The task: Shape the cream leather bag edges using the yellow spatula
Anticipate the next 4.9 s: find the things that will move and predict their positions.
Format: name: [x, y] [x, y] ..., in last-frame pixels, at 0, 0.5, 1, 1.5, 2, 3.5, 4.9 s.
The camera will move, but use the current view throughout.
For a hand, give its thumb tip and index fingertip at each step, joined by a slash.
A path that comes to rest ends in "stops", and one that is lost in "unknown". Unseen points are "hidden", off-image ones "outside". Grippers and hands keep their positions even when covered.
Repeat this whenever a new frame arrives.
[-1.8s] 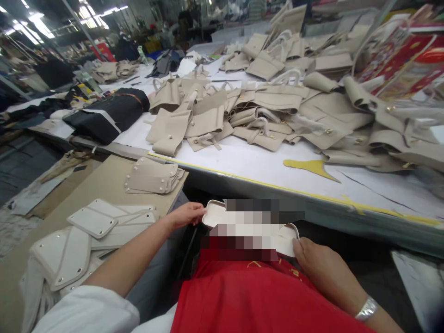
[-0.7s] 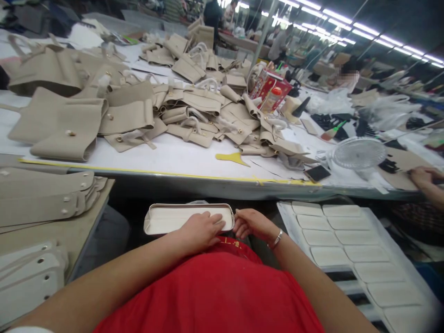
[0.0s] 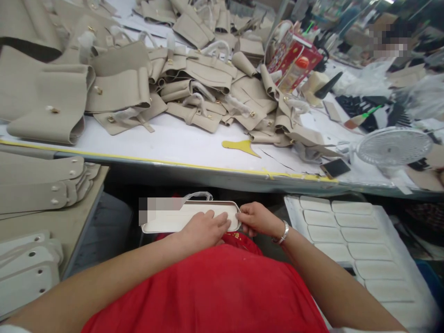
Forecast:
cream leather bag: [187, 217] [187, 216] [188, 215] [194, 216] [191, 216] [199, 224] [194, 220]
left hand: [223, 238]/[229, 224] [222, 235]/[228, 223] [223, 237]/[228, 222] [127, 197]/[127, 202] [150, 213]/[148, 213] [207, 210]/[217, 213] [147, 210]/[159, 208]
right hand: [235, 217]/[243, 223] [235, 215]/[244, 222] [234, 212]/[241, 221] [231, 212]/[240, 225] [228, 213]/[237, 225] [221, 208]/[224, 209] [163, 209]/[172, 202]

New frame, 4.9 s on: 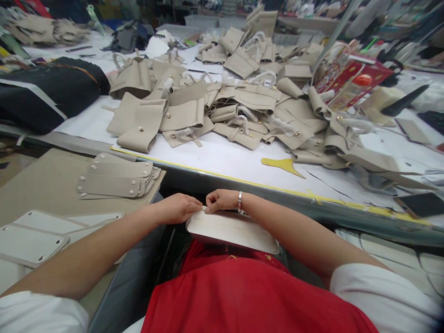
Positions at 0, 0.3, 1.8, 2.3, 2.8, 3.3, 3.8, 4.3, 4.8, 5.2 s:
cream leather bag: [232, 231] [234, 231] [216, 228] [218, 232] [220, 237] [220, 238] [218, 234] stops
left hand: [193, 213]/[202, 214] [198, 215]/[201, 217] [202, 208]/[203, 211] [200, 210]/[202, 211] [202, 203]/[202, 206] [202, 212]/[205, 212] [204, 204]/[206, 205] [206, 201]/[206, 203] [204, 212]/[211, 208] [204, 213]/[211, 210]
right hand: [206, 215]/[214, 210] [231, 220]/[240, 217] [213, 220]/[214, 215] [212, 214]/[213, 214] [212, 213]/[214, 214] [212, 213]/[215, 214] [215, 213]/[220, 215] [213, 211]/[220, 213] [217, 208]/[220, 211] [217, 214]/[221, 216]

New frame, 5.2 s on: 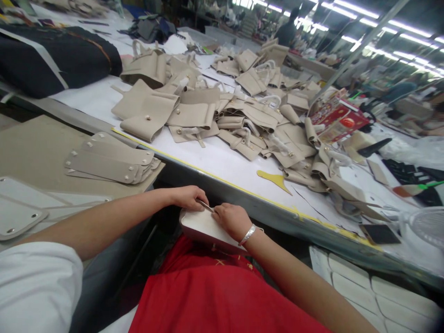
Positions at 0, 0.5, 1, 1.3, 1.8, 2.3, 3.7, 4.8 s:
cream leather bag: [214, 230] [218, 232] [222, 231] [221, 231] [220, 230] [219, 232] [228, 225] [227, 225]
left hand: [201, 209]/[208, 208] [202, 210]/[208, 209] [196, 207]/[204, 208] [195, 206]/[201, 208] [193, 206]/[201, 209] [188, 211]/[195, 208] [238, 254]/[240, 250] [240, 249]/[238, 249]
right hand: [214, 212]/[217, 215] [219, 210]/[219, 214] [217, 211]/[217, 212] [211, 208]/[214, 210] [207, 209]/[213, 209] [194, 207]/[200, 204] [259, 261]/[256, 257] [258, 255]/[267, 247]

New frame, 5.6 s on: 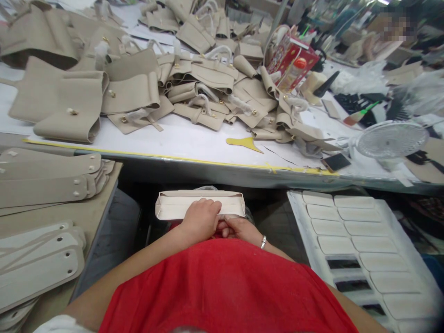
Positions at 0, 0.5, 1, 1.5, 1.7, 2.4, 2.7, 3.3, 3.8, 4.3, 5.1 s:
cream leather bag: [200, 202] [200, 204] [198, 205] [197, 206] [198, 206] [204, 209] [203, 205] [221, 205] [206, 204] [219, 215] [209, 210]
yellow spatula: [245, 142] [245, 142] [245, 142] [245, 142] [245, 142] [245, 142] [245, 142] [245, 142] [238, 155] [251, 203] [244, 206]
left hand: [217, 214]/[216, 214] [196, 213]/[194, 217] [184, 215]/[180, 213] [169, 214]/[170, 217] [162, 213]/[166, 215] [181, 219]/[188, 194] [225, 222]/[227, 195] [229, 214]/[230, 194] [231, 217]/[231, 195] [263, 178]/[257, 183] [248, 180]/[242, 195]
right hand: [223, 214]/[220, 228] [213, 215]/[207, 227] [199, 215]/[191, 229] [184, 216]/[175, 232] [176, 216]/[167, 234] [183, 229]/[185, 242] [234, 225]/[229, 229] [261, 177]/[257, 181] [233, 173]/[234, 155] [267, 215]/[254, 208] [253, 196]/[255, 208]

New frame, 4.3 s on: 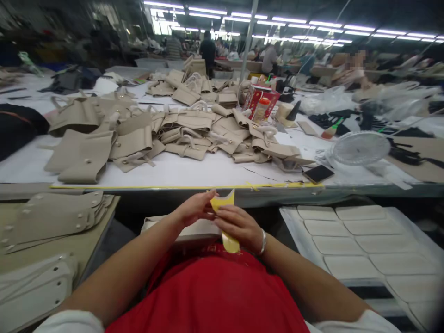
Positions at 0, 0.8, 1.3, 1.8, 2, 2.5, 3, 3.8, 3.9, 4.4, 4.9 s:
yellow spatula: [227, 220] [229, 226] [225, 222] [228, 222] [225, 222] [225, 225] [205, 217] [246, 242] [242, 244] [231, 242] [225, 245]
left hand: [217, 194]/[221, 200] [216, 198]/[215, 213] [214, 195]/[215, 208] [217, 205]/[216, 216] [216, 207]/[211, 218] [213, 214]/[208, 222] [190, 212]/[187, 212] [217, 241]/[215, 216] [216, 240]/[216, 214] [205, 243]/[215, 210] [226, 219]/[223, 205]
right hand: [227, 227]/[216, 222] [226, 213]/[233, 225] [219, 209]/[226, 217] [218, 208]/[226, 213] [216, 208]/[223, 212] [212, 211]/[219, 214] [192, 209]/[200, 209] [239, 239]/[236, 239] [234, 241]/[232, 240] [223, 236]/[223, 237] [218, 233]/[220, 239]

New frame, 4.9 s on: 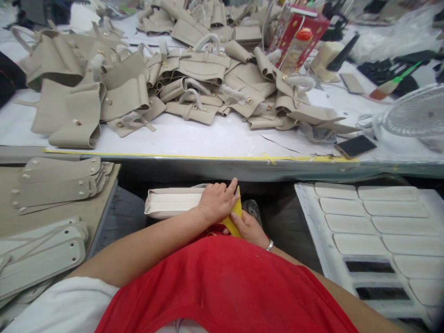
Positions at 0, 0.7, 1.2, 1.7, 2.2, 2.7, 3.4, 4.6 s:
cream leather bag: [191, 203] [186, 207] [188, 203] [189, 198] [196, 198] [197, 195] [188, 205] [190, 200]
yellow spatula: [234, 218] [248, 188] [169, 180] [157, 180] [161, 181] [172, 184] [191, 187] [147, 231]
left hand: [238, 195]/[235, 179] [130, 176]/[144, 171] [122, 189]/[153, 184] [131, 187]/[151, 186] [139, 192]/[154, 196] [148, 184]/[158, 181] [144, 191]/[155, 183] [126, 189]/[155, 184]
right hand: [228, 209]/[230, 215] [243, 186]/[246, 188] [151, 176]/[168, 173] [132, 184]/[151, 179] [138, 185]/[154, 181] [149, 180]/[167, 183] [179, 178]/[195, 187] [150, 223]/[150, 227]

